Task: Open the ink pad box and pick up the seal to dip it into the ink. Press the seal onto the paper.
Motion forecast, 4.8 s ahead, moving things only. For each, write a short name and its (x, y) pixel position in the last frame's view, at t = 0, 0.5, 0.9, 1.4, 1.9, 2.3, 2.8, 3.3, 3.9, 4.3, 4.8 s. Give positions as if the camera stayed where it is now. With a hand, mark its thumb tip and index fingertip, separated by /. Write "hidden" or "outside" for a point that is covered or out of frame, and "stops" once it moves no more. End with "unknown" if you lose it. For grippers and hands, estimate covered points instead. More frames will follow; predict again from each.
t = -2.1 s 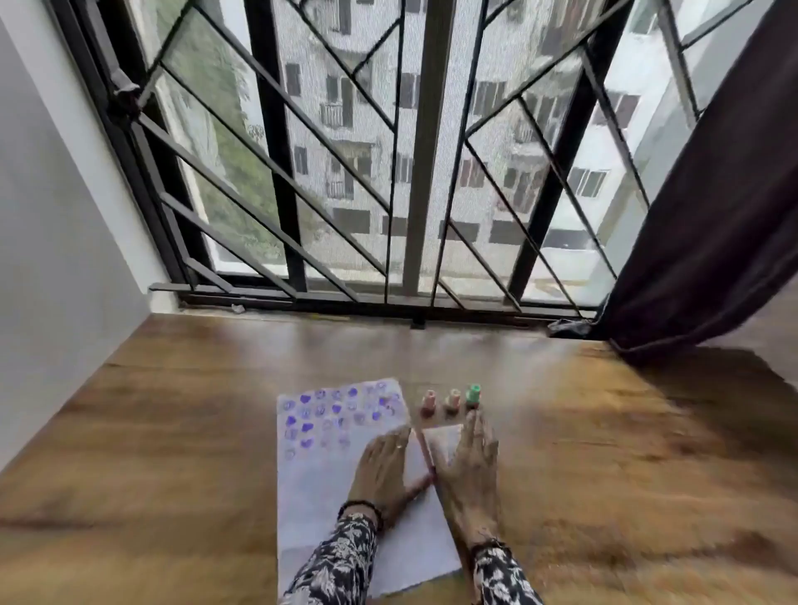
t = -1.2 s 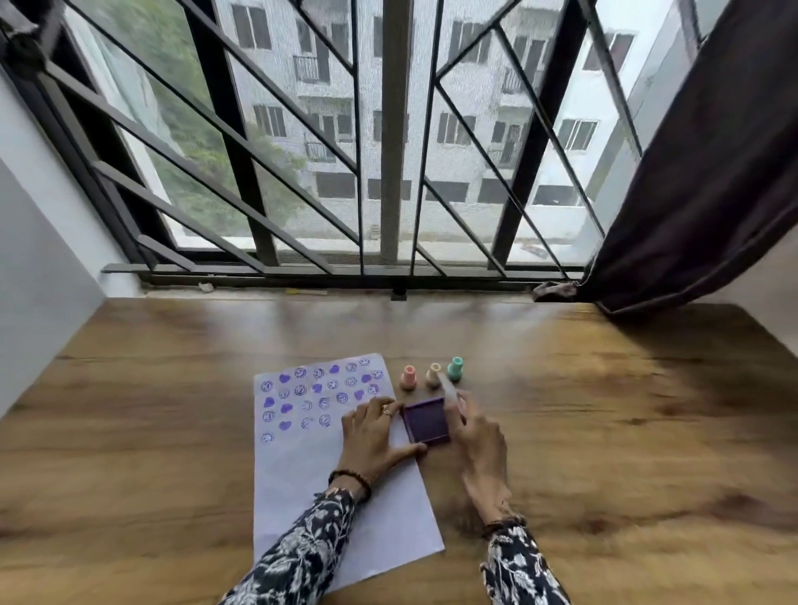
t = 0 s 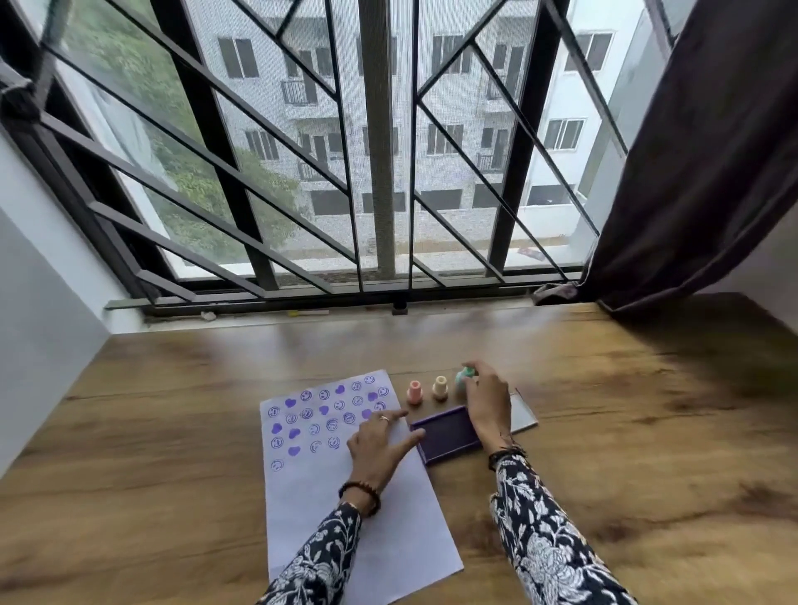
teal seal stamp: (465, 375) (449, 401) (445, 411) (450, 419) (448, 430) (445, 423) (446, 420) (447, 422) (343, 422) (345, 431) (348, 427)
teal stamp cap with yellow sticker: hidden (441, 401) (422, 406) (407, 409) (401, 414) (404, 408) (409, 412) (376, 413) (301, 430) stops
left hand: (423, 430)/(407, 410) (451, 414)/(446, 396) (428, 418)/(422, 398) (410, 417)/(408, 407) (407, 422)/(408, 409) (411, 416)/(410, 404) (416, 420)/(413, 408) (384, 420)/(380, 407) (307, 442)/(303, 421) stops
right hand: (467, 380)/(461, 365) (455, 396)/(442, 395) (453, 398)/(441, 405) (451, 418)/(451, 414) (447, 425)/(447, 422) (447, 426)/(443, 426) (447, 433)/(441, 426) (447, 423)/(444, 418) (346, 419)/(348, 410) (354, 432)/(350, 425) (360, 415)/(356, 417)

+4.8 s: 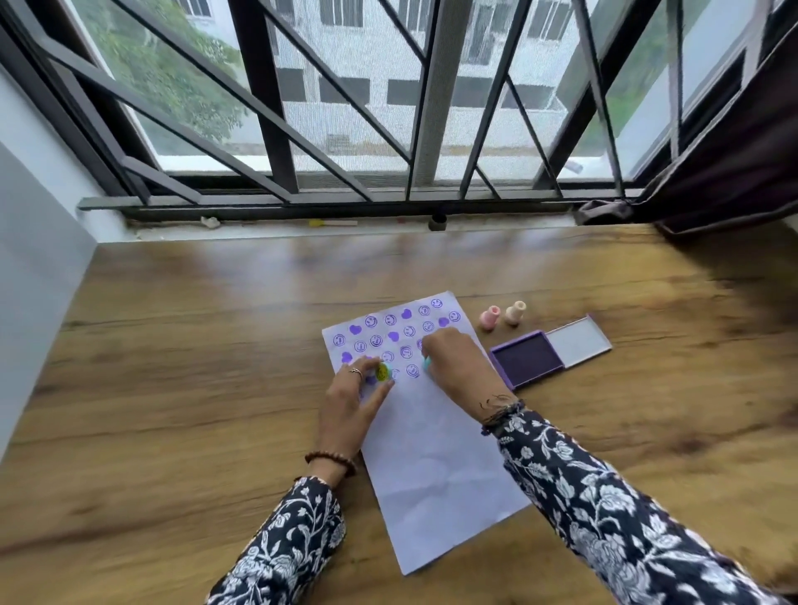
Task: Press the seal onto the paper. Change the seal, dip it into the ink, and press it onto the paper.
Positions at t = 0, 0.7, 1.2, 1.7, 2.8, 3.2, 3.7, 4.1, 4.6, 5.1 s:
teal seal stamp: (428, 364) (449, 396) (462, 381) (554, 310) stops
cream seal stamp: (515, 313) (515, 313) (515, 313) (515, 313) (535, 337) (539, 343) (538, 342) (524, 352) (517, 358) (456, 356)
teal stamp cap with yellow sticker: (383, 372) (434, 394) (449, 378) hidden hidden hidden hidden hidden hidden hidden
cream stamp cap with orange sticker: hidden hidden hidden hidden (531, 337) (535, 337) (498, 345) (486, 346) (488, 352) (417, 365)
left hand: (391, 382)/(381, 359) (427, 397)/(434, 398) (450, 385)/(456, 382) (467, 381)/(449, 343) (542, 348)/(542, 330) (547, 345)/(541, 328) (502, 348)/(501, 344) (490, 344)/(486, 346) (492, 346)/(489, 348) (424, 363)/(416, 362)
right hand: (440, 352)/(431, 353) (450, 399)/(450, 380) (470, 375)/(468, 369) (555, 309)/(546, 296) (545, 335)/(531, 327) (548, 337)/(526, 329) (552, 341)/(544, 338) (525, 346)/(525, 348) (525, 345)/(518, 346) (456, 347)/(453, 345)

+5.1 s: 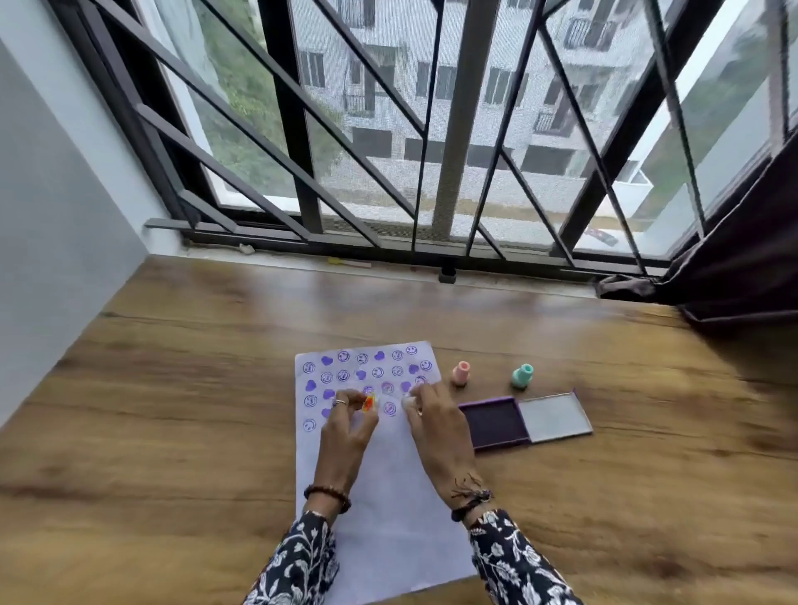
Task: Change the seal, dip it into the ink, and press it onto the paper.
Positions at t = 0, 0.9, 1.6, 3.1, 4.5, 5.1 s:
cream seal stamp: (411, 402) (432, 413) (454, 404) (489, 370) stops
pink seal stamp: (461, 373) (461, 373) (461, 373) (459, 374) (498, 424) (464, 404)
cream stamp cap with orange sticker: (369, 403) (394, 402) (442, 404) hidden hidden hidden
pink stamp cap with yellow sticker: hidden hidden hidden (449, 369) (445, 404) (395, 405)
left hand: (377, 402)/(369, 399) (391, 409)/(405, 411) (438, 402)/(443, 412) (463, 375)/(454, 363) (452, 408)/(450, 405) (399, 403)/(399, 406)
right hand: (411, 392)/(412, 390) (423, 414)/(425, 403) (448, 405)/(453, 392) (464, 369)/(446, 367) (500, 407)/(497, 403) (470, 403)/(470, 413)

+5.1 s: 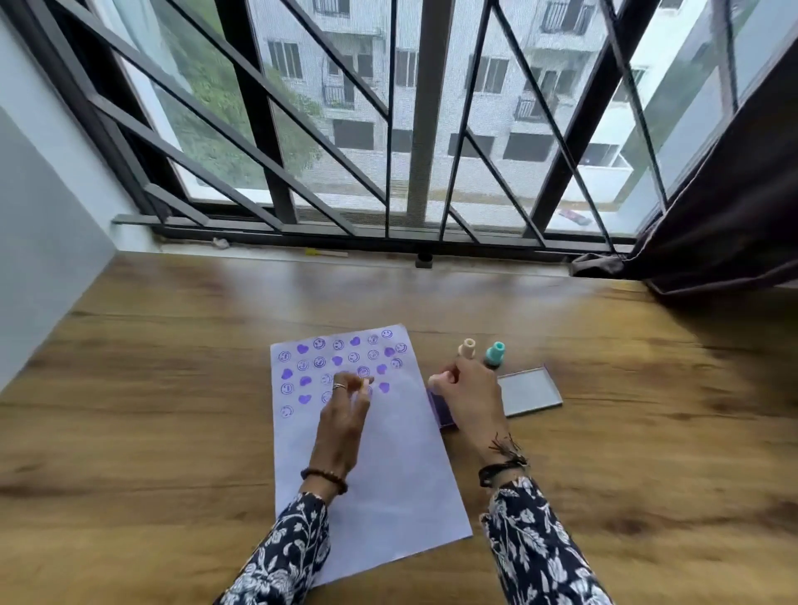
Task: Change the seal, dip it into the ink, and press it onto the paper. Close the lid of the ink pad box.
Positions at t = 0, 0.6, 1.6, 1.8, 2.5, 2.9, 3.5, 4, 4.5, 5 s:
white lid of ink pad box: (529, 392) (529, 392) (529, 392) (529, 392) (529, 392) (531, 375) (523, 388) (468, 393) (456, 399) (453, 402)
pink seal stamp: (436, 383) (390, 365) (413, 389) (418, 388) (430, 350) stops
pink stamp cap with yellow sticker: (365, 387) (358, 387) (399, 392) (406, 391) hidden hidden hidden hidden hidden hidden
left hand: (369, 384)/(369, 388) (360, 388)/(364, 391) (392, 394)/(401, 391) (400, 390)/(409, 392) (429, 415)/(403, 364) (429, 422)/(408, 370) (436, 426)/(422, 379) stops
right hand: (440, 381)/(440, 390) (399, 365)/(392, 366) (406, 396)/(407, 383) (412, 393)/(413, 378) (431, 342)/(430, 333) (484, 370)/(480, 365) (562, 386)/(563, 373) (437, 427)/(436, 411) (437, 404)/(468, 379) (433, 411)/(469, 386)

